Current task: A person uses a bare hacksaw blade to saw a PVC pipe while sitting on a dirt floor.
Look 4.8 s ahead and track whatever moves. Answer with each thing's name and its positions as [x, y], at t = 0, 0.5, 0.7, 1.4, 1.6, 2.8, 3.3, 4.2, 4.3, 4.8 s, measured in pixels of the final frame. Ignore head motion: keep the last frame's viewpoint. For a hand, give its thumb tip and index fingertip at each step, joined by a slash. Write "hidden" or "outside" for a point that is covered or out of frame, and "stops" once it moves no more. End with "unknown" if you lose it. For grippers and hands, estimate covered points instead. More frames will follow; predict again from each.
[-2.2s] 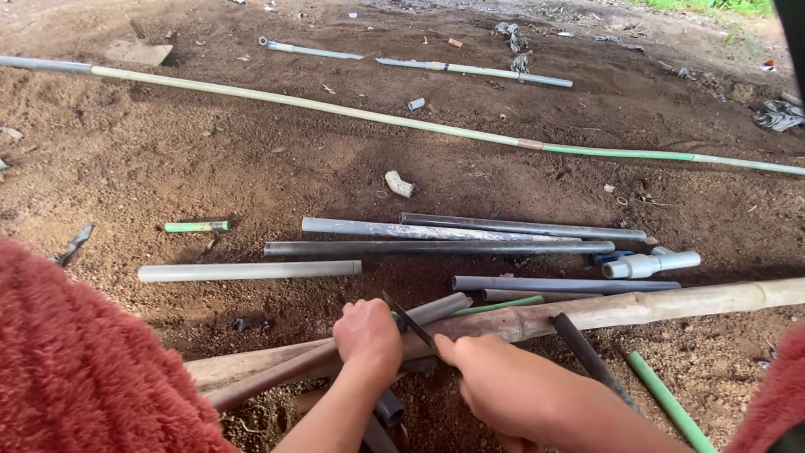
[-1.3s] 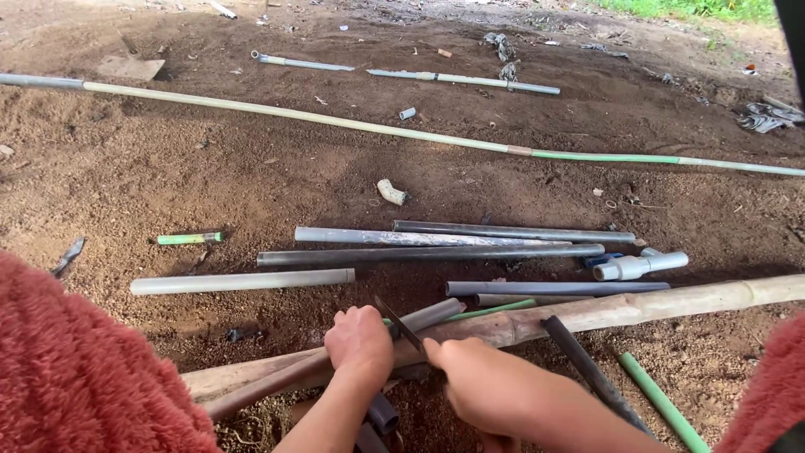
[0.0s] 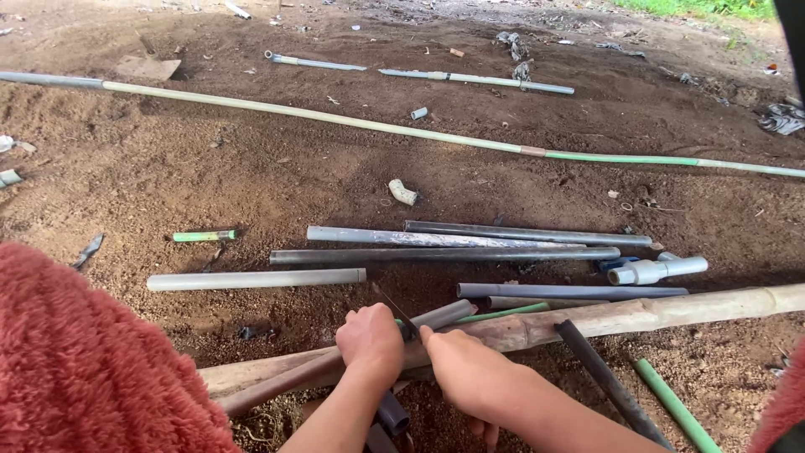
bare hacksaw blade: [402, 317] [403, 321] [413, 333] [406, 325] [413, 332] [416, 330] [415, 330] [415, 331] [407, 317] [404, 319]
right hand: [430, 328]/[452, 378] [439, 357]/[425, 337] [486, 379]/[443, 370] [433, 348]/[434, 348] [494, 384]/[455, 385] [491, 370]/[433, 370] [491, 369]/[439, 360] [484, 364]/[433, 372] [470, 358]/[431, 356] [439, 353]/[431, 348]

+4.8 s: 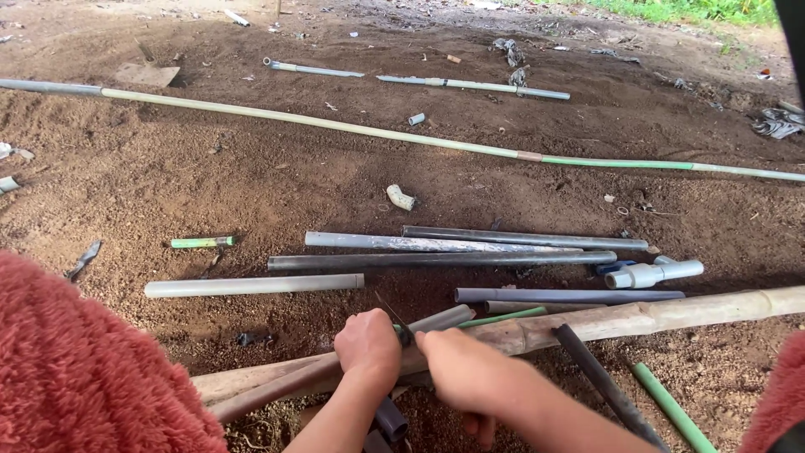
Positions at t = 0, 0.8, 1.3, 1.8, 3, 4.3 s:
bare hacksaw blade: [401, 323] [404, 325] [417, 334] stops
right hand: [436, 357]/[428, 353] [461, 365]/[434, 371] [489, 365]/[434, 372] [489, 369]/[442, 377] [494, 366]/[439, 375] [494, 374]/[453, 388]

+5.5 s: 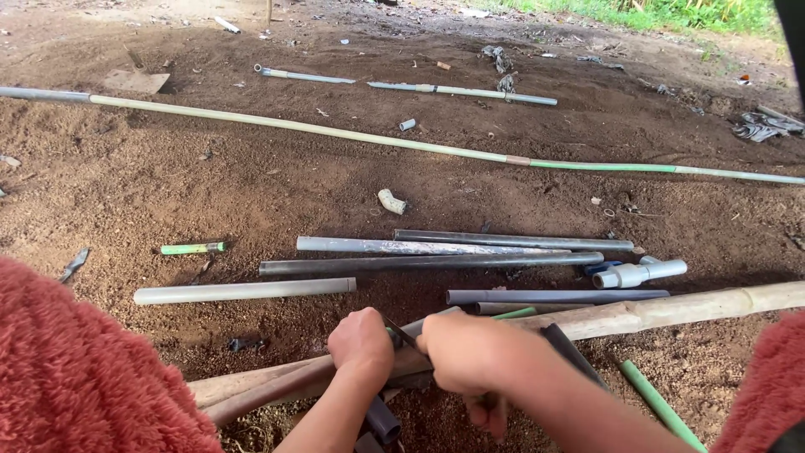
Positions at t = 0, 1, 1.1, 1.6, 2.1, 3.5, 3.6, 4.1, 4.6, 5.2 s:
bare hacksaw blade: [406, 337] [403, 333] [409, 338] [404, 337] [395, 327] [407, 341] [404, 342] [394, 331] [388, 334] [373, 329]
long brownish-grey PVC pipe: [309, 372] [314, 374] [311, 373] [309, 374] [312, 374] [308, 375] [305, 372] [310, 372] [295, 376] [285, 380]
left hand: [370, 331]/[374, 342] [374, 334]/[376, 344] [376, 333]/[378, 342] [371, 332]/[374, 343] [373, 332]/[376, 343] [368, 334]/[371, 345] [366, 332]/[369, 343] [368, 335]/[372, 345] [356, 336]/[357, 346] [354, 341]/[356, 351]
right hand: [470, 367]/[444, 387] [472, 358]/[415, 361] [479, 359]/[451, 384] [470, 369]/[437, 376] [437, 365]/[426, 381] [473, 385]/[441, 390] [467, 386]/[434, 382] [428, 369]/[422, 359] [443, 392]/[411, 359] [430, 406]/[397, 353]

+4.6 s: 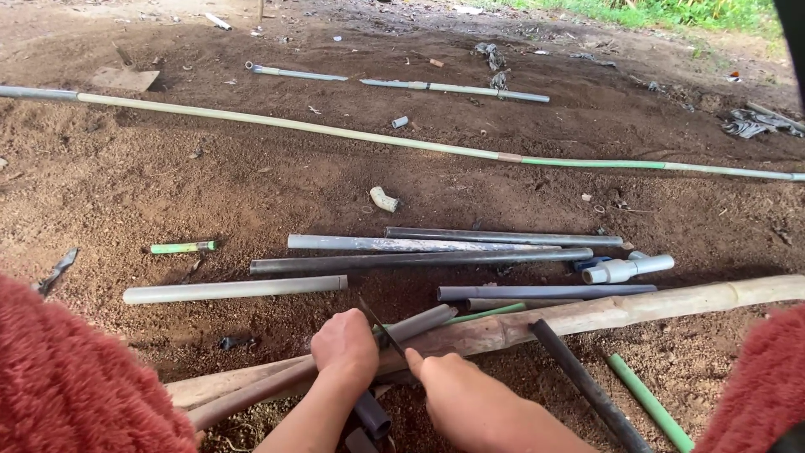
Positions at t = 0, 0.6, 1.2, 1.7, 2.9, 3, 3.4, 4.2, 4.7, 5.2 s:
bare hacksaw blade: [386, 332] [372, 326] [376, 319] [375, 299] [384, 314] [386, 322] [383, 316] [369, 303] [384, 332] [382, 319]
long brownish-grey PVC pipe: [296, 372] [286, 377] [287, 370] [282, 354] stops
left hand: [356, 333]/[357, 343] [354, 338]/[356, 349] [357, 329]/[357, 336] [356, 320]/[357, 327] [358, 323]/[364, 332] [358, 323]/[362, 331] [358, 322]/[361, 330] [352, 324]/[353, 331] stops
right hand: [441, 390]/[410, 357] [429, 403]/[396, 350] [419, 389]/[394, 342] [424, 364]/[398, 324] [439, 384]/[404, 338] [446, 397]/[411, 350] [439, 390]/[410, 344] [421, 368]/[394, 330] [449, 427]/[419, 361] [434, 406]/[411, 347]

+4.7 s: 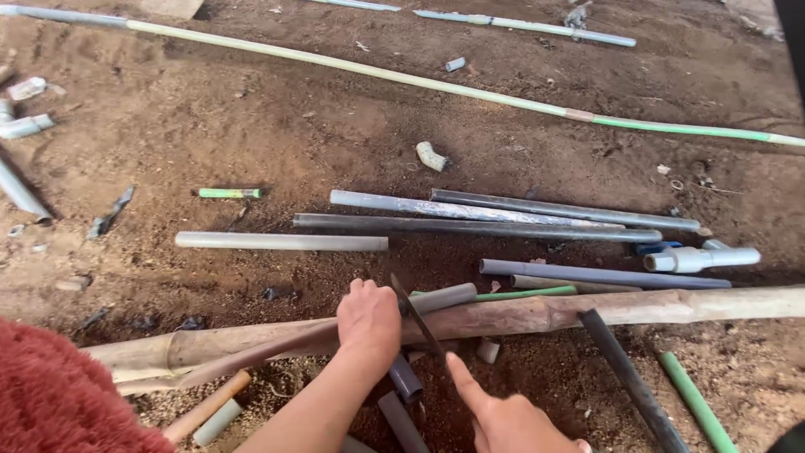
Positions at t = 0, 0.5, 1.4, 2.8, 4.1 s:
bare hacksaw blade: [419, 321] [418, 309] [412, 288] [411, 295] [420, 286]
left hand: [384, 307]/[380, 311] [387, 307]/[383, 309] [390, 300]/[388, 305] [388, 299]/[386, 304] [404, 307]/[395, 308]
right hand: [483, 428]/[455, 355] [469, 407]/[446, 340] [456, 368]/[434, 315] [465, 375]/[432, 322] [475, 374]/[445, 318]

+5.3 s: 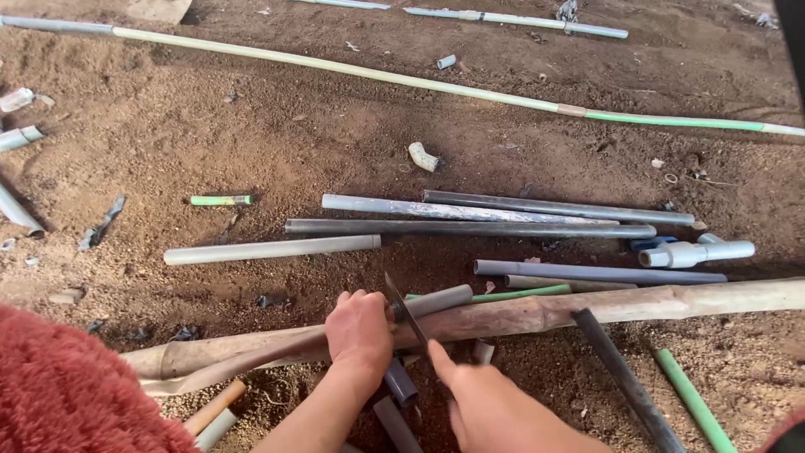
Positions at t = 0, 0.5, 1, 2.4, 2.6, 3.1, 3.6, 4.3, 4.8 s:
bare hacksaw blade: [409, 316] [403, 303] [395, 287] [426, 324] [425, 327] [411, 307] [410, 317] stops
left hand: [381, 319]/[379, 321] [381, 318]/[379, 319] [379, 312]/[378, 316] [397, 315]/[401, 320] [393, 327]/[396, 318] [392, 334]/[394, 326] [385, 328]/[387, 324] stops
right hand: [462, 408]/[434, 350] [458, 383]/[428, 329] [439, 370]/[421, 316] [467, 430]/[466, 333] [471, 421]/[467, 402] [451, 389]/[450, 379] [457, 422]/[442, 334] [453, 418]/[436, 342] [442, 440]/[435, 347]

